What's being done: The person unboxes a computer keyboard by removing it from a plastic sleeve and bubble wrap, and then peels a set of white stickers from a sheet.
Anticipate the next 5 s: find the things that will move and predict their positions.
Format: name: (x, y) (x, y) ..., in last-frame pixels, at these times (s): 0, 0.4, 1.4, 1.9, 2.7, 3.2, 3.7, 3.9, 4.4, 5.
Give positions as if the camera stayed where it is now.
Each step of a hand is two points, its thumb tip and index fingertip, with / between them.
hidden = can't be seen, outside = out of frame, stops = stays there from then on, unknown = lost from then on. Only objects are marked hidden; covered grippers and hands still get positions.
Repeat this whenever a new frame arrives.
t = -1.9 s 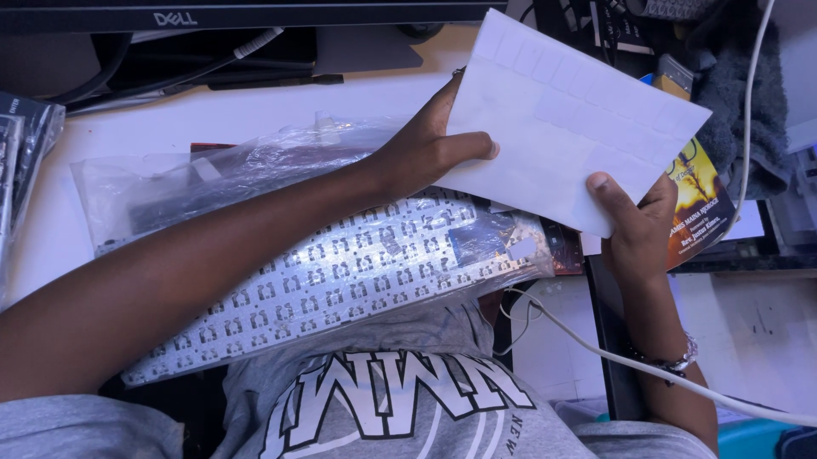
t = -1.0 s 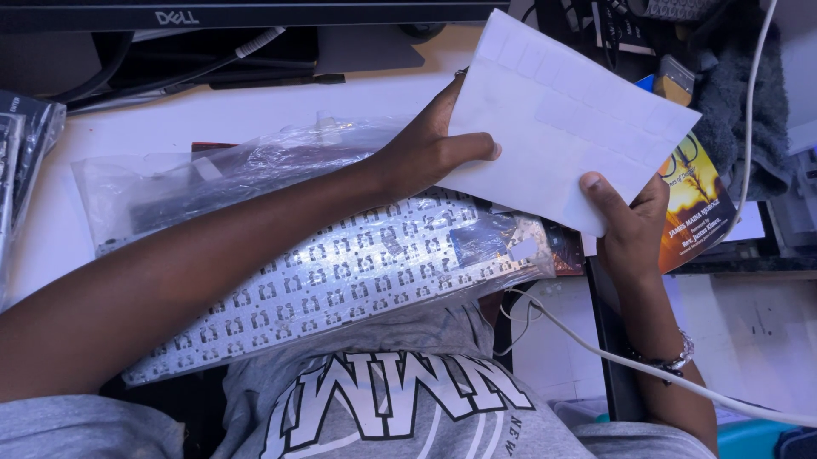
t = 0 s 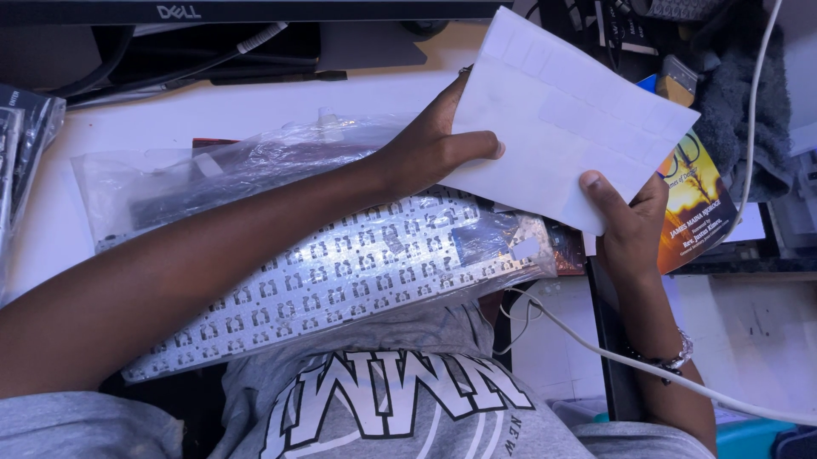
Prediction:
white sticker sheets: (567, 121) (566, 121) (639, 90) (633, 91) (669, 82) (645, 84) (647, 78) (657, 90) (666, 116) (666, 115)
silver-backed keyboard in clear plastic sleeve: (336, 268) (336, 268) (336, 268) (336, 264) (337, 264) (337, 263) (324, 258) (332, 259) (347, 255) (343, 256)
left hand: (501, 148)/(516, 95) (501, 147)/(517, 93) (523, 166)/(535, 157) (516, 227)/(529, 219) (521, 217)/(528, 214) (521, 213)/(533, 197) (503, 109)/(501, 96) (520, 149)/(524, 143) (503, 159)/(515, 129) (492, 157)/(506, 114)
right hand: (588, 176)/(594, 161) (588, 175)/(592, 161) (654, 140)/(661, 135) (649, 142)/(660, 132) (657, 146)/(650, 120) (667, 154)/(663, 122) (678, 152)/(655, 120) (669, 152)/(632, 132) (606, 193)/(518, 193) (608, 192)/(519, 204)

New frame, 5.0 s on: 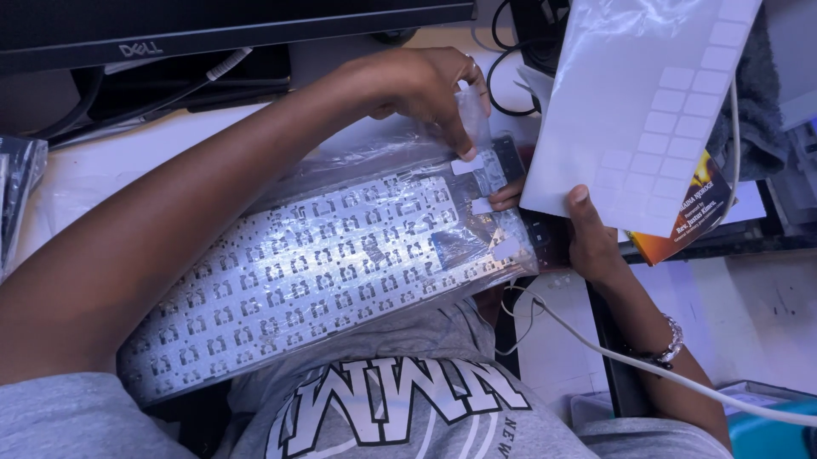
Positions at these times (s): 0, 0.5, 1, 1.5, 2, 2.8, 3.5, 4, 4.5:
white sticker sheets: (634, 105) (634, 104) (636, 102) (634, 103) (633, 106) (606, 103) (637, 117) (643, 149) (654, 133)
silver-backed keyboard in clear plastic sleeve: (328, 268) (326, 265) (327, 265) (315, 269) (312, 269) (309, 272) (303, 285) (308, 283) (306, 278)
left hand: (469, 159)/(482, 115) (454, 105)/(476, 83) (471, 147)/(483, 117) (463, 149)/(472, 144) (412, 148)/(462, 150) (448, 153)/(450, 136) (447, 200)/(456, 207) (466, 218)/(470, 228) (458, 247)/(468, 239)
right hand: (581, 186)/(501, 203) (582, 185)/(504, 203) (579, 182)/(503, 199) (578, 184)/(504, 200) (575, 185)/(501, 197) (551, 178)/(548, 167) (537, 196)/(559, 144) (544, 202)/(549, 178) (550, 195)/(548, 184)

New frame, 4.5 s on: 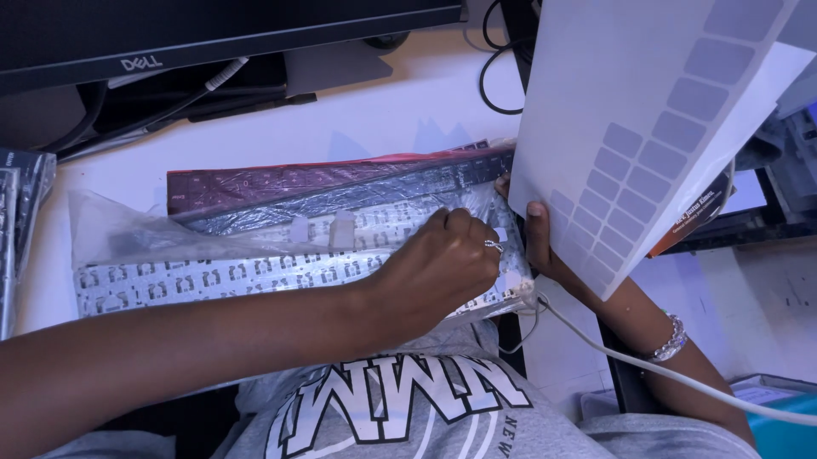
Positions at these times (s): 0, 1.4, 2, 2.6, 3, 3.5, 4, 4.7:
white sticker sheets: (645, 128) (571, 124) (570, 143) (705, 54) (637, 91) (605, 88) stops
silver-backed keyboard in clear plastic sleeve: (306, 283) (291, 222) (290, 217) (287, 215) (282, 215) stops
left hand: (454, 248)/(464, 240) (445, 289)/(467, 190) (427, 267)/(468, 198) (425, 252)/(468, 205) stops
right hand: (546, 193)/(543, 182) (556, 179)/(518, 160) (534, 180)/(493, 169) (644, 132)/(688, 76) (662, 136)/(719, 104) (625, 117)/(656, 90) (638, 110)/(650, 92) (647, 114)/(652, 99)

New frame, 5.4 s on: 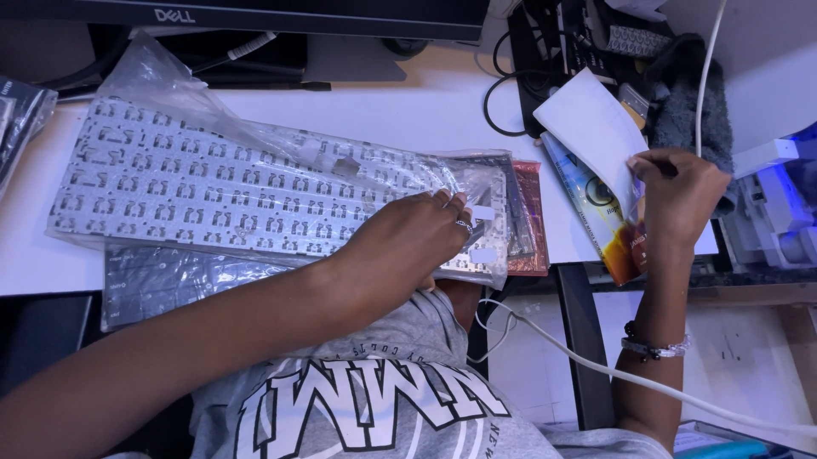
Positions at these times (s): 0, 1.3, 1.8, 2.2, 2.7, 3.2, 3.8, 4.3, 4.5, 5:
left hand: (417, 270)/(448, 244) (417, 292)/(466, 207) (416, 278)/(467, 219) (425, 276)/(459, 228) (455, 268)/(453, 247) (465, 263)/(452, 253) (468, 263)/(449, 255) (471, 263)/(449, 258) stops
right hand: (634, 162)/(636, 152) (478, 220)/(478, 220) (480, 231)/(476, 230) (485, 237)/(479, 232) (485, 239)/(476, 229) (487, 242)/(477, 231) (491, 248)/(476, 231) stops

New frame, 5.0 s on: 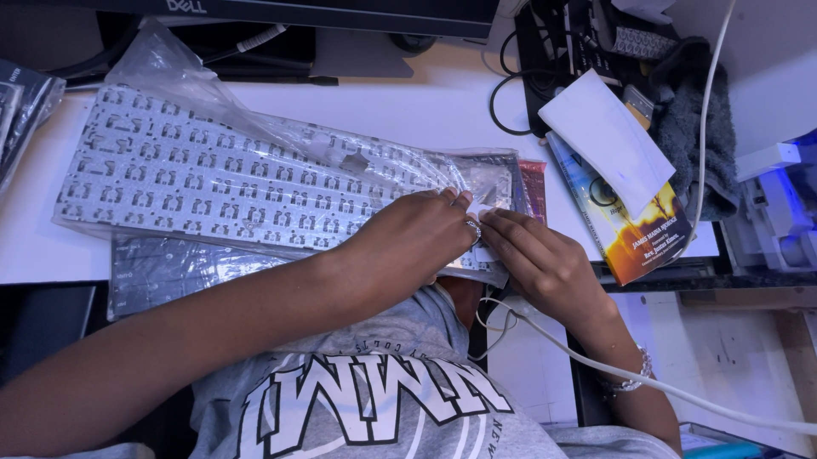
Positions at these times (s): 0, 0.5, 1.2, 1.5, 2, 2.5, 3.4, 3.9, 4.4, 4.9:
left hand: (474, 257)/(443, 257) (471, 265)/(448, 252) (443, 261)/(449, 232) (433, 257)/(449, 229) (431, 252)/(452, 222) (441, 259)/(450, 229) stops
right hand: (499, 247)/(480, 228) (496, 241)/(482, 231) (493, 231)/(481, 225) (490, 227)/(481, 221) (492, 229)/(476, 223) (491, 229)/(476, 222) (497, 238)/(479, 245) (490, 238)/(481, 244) stops

